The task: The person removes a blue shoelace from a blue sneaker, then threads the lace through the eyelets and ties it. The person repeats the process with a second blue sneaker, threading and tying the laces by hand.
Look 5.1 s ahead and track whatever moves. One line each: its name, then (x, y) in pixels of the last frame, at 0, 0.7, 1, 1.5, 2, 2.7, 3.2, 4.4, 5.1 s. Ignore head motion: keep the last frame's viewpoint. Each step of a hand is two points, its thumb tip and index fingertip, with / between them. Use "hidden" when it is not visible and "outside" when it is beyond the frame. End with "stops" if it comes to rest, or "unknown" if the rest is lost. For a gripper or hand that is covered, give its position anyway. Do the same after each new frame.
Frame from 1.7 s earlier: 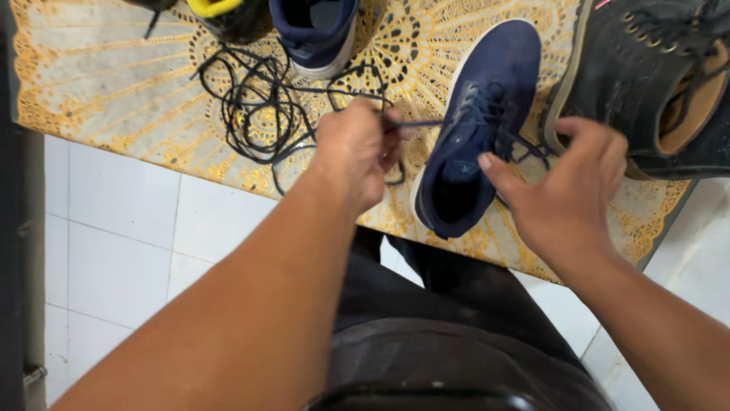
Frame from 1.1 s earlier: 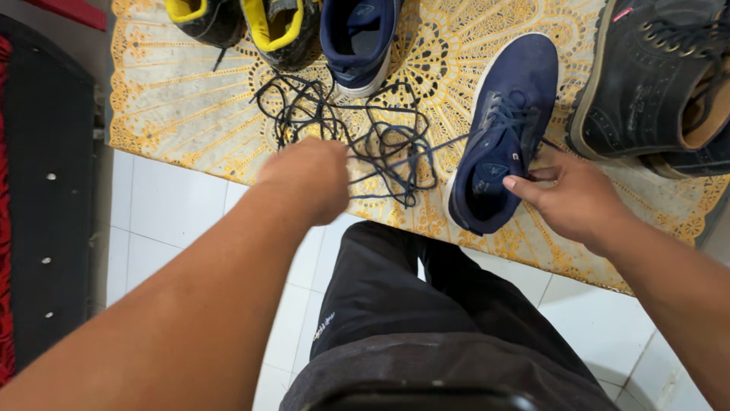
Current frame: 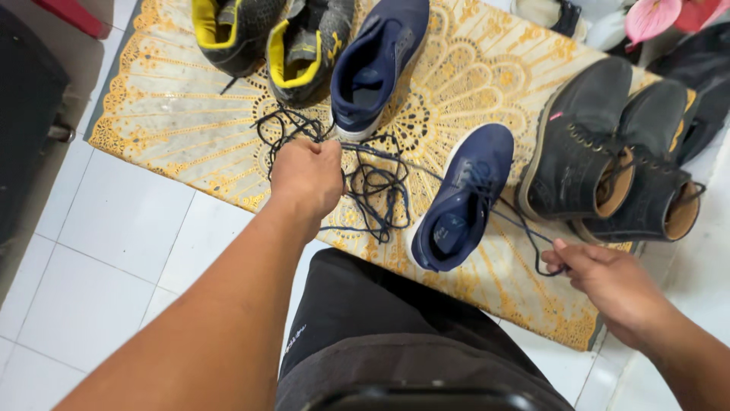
navy blue sneaker with white sole: (465, 196) (465, 196) (465, 196) (465, 196) (465, 196) (465, 196) (465, 196) (480, 184) (476, 181)
blue shoelace of the laced sneaker: (474, 186) (467, 178) (457, 179) (452, 177) (453, 175) (458, 183) (463, 182) (471, 187) (468, 185)
left hand: (331, 147)/(332, 164) (381, 59)/(384, 84) (360, 70)/(361, 94) (313, 113)/(304, 129) (315, 95)/(306, 105) (314, 121)/(330, 118) (407, 154)/(411, 153) (464, 205)/(465, 199) (462, 207)/(464, 207)
right hand: (560, 241)/(545, 258) (602, 209)/(580, 218) (630, 224)/(602, 230) (646, 244)/(628, 260) (621, 292)/(611, 308) (591, 298)/(595, 305) (502, 259)/(501, 261) (471, 215)/(480, 213) (477, 215)/(481, 215)

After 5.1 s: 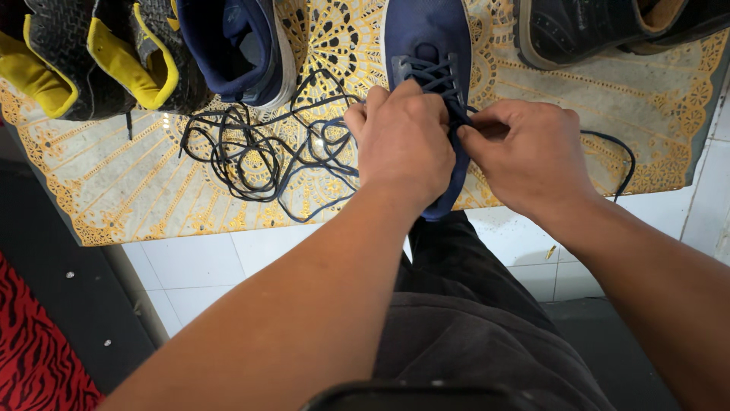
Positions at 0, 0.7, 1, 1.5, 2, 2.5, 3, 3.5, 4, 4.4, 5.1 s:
navy blue sneaker with white sole: (436, 91) (437, 96) (434, 103) (432, 97) (446, 106) (445, 89) (435, 96) (435, 96) (435, 96) (435, 96) (443, 95)
blue shoelace of the laced sneaker: (439, 85) (448, 90) (443, 98) (446, 98) (451, 104) (447, 86) (479, 115) (518, 142) (449, 153) (419, 134) (439, 103)
left hand: (438, 132)/(443, 127) (443, 135)/(411, 89) (431, 165)/(366, 121) (407, 153)/(388, 135) (406, 153)/(400, 129) (400, 143)/(399, 125) (441, 127)/(421, 80) (494, 140)/(510, 149) (427, 181)/(425, 181) (457, 197)/(447, 182) (423, 152)/(407, 138)
right hand: (462, 131)/(471, 123) (532, 99)/(528, 107) (594, 109)/(589, 125) (607, 152)/(622, 177) (552, 169)/(563, 162) (493, 126)/(505, 123) outside/(668, 21) outside (623, 145)/(636, 115) (474, 194)/(467, 162) (486, 129)/(489, 124)

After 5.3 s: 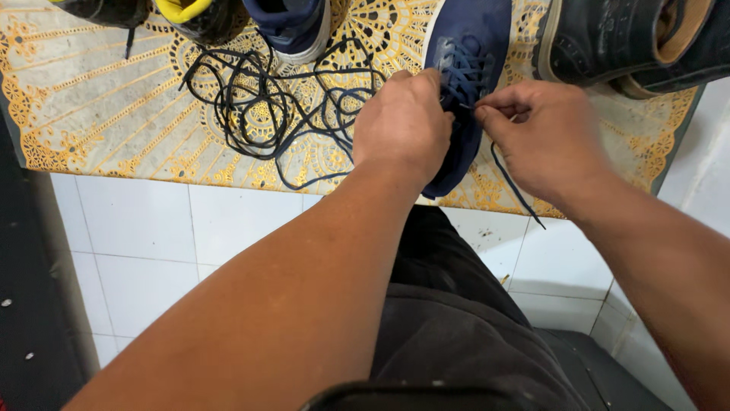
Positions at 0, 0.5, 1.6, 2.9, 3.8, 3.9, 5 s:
navy blue sneaker with white sole: (462, 86) (465, 85) (460, 96) (472, 101) outside outside outside
blue shoelace of the laced sneaker: (467, 82) (468, 78) (460, 91) (476, 86) outside outside hidden
left hand: (449, 118)/(433, 91) (453, 110)/(437, 104) (330, 145)/(314, 149) (444, 146)/(416, 125) (377, 223)/(339, 136) (358, 269)/(311, 164) unknown
right hand: (480, 114)/(481, 109) (461, 117)/(464, 110) (476, 162)/(482, 132) (472, 146)/(503, 152) (496, 181)/(554, 166) (526, 199)/(556, 185) (632, 243)/(650, 248)

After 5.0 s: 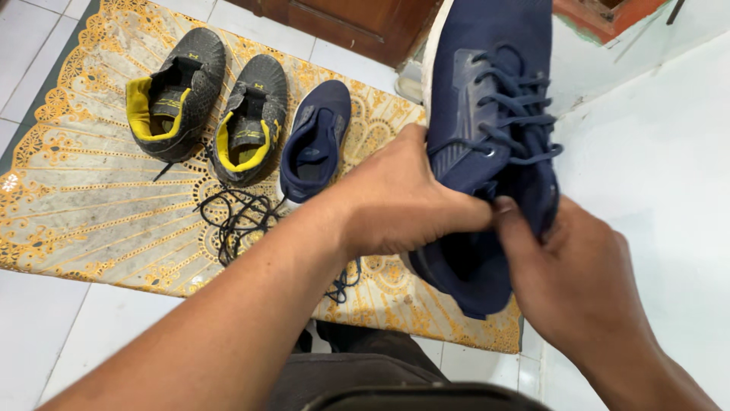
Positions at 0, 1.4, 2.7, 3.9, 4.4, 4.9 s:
navy blue sneaker with white sole: (490, 137) (539, 159) (637, 170) (619, 159) (576, 165) (612, 143)
blue shoelace of the laced sneaker: (513, 116) (522, 153) (619, 141) (595, 136) (551, 140) (556, 124)
left hand: (491, 219)/(431, 153) (517, 253)/(486, 146) (708, 140)/(589, 167) (565, 175)/(539, 168) (525, 170)/(519, 162) (538, 150)/(475, 116)
right hand: (506, 210)/(510, 228) (567, 228)/(570, 146) (680, 154)/(590, 152) (646, 211)/(590, 143) (629, 147)/(561, 164) (673, 142)/(591, 134)

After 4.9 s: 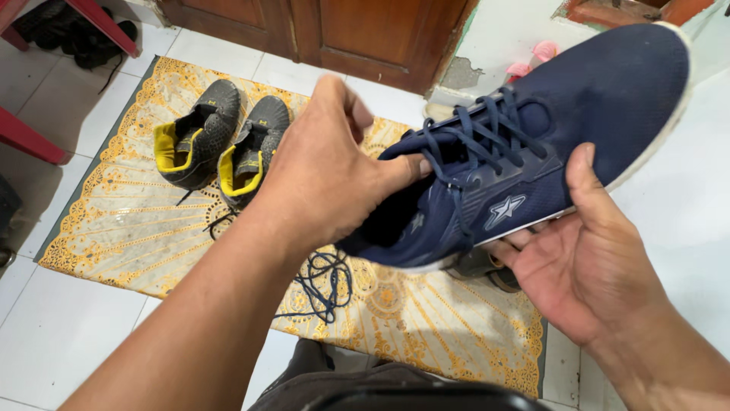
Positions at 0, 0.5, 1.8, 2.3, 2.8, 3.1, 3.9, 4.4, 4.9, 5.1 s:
navy blue sneaker with white sole: (513, 154) (535, 152) (467, 171) (471, 220) (465, 210) (464, 212) (482, 217) (513, 190) (491, 180) (505, 186)
blue shoelace of the laced sneaker: (479, 139) (486, 146) (504, 166) (492, 164) (482, 163) (486, 162) (499, 172) (507, 187) (491, 180) (492, 170)
left hand: (423, 165)/(363, 137) (448, 178)/(445, 193) (494, 190)/(499, 171) (484, 184)/(493, 205) (439, 209)/(424, 190) (462, 192)/(454, 152) (478, 206)/(447, 191) (503, 232)/(485, 197) (488, 222)/(478, 210) (477, 213)/(458, 215)
right hand: (588, 148)/(514, 147) (599, 151)/(512, 141) (462, 236)/(518, 147) (502, 204)/(503, 201) (502, 186)/(504, 195) (505, 187)/(498, 203) (522, 188)/(505, 196) (541, 178)/(524, 185) (546, 176)/(535, 177) (548, 182)/(538, 184)

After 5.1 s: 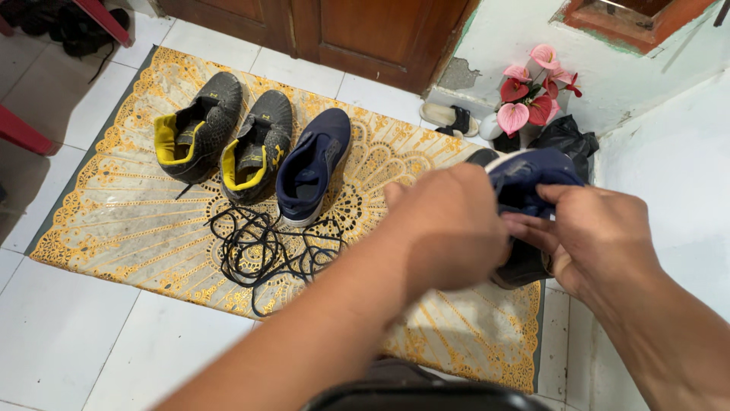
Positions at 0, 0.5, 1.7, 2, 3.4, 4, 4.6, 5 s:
navy blue sneaker with white sole: (513, 194) (485, 219) (494, 213) (496, 211) (427, 243) (408, 245) (429, 229) (428, 209)
blue shoelace of the laced sneaker: (507, 178) (514, 152) (500, 193) (500, 189) (439, 213) (410, 218) (432, 202) (431, 184)
left hand: (489, 220)/(468, 220) (488, 128)/(474, 139) (450, 244)/(451, 245) (463, 236)/(466, 225) (386, 304)/(352, 270) (380, 301)/(370, 326) (418, 275)/(401, 301) (428, 238)/(426, 254)
right hand: (554, 192)/(543, 193) (537, 201)/(526, 207) (523, 205)/(509, 207) (528, 198)/(509, 201) (458, 258)/(443, 223) (423, 291)/(422, 319) (451, 282)/(435, 289) (464, 235)/(448, 244)

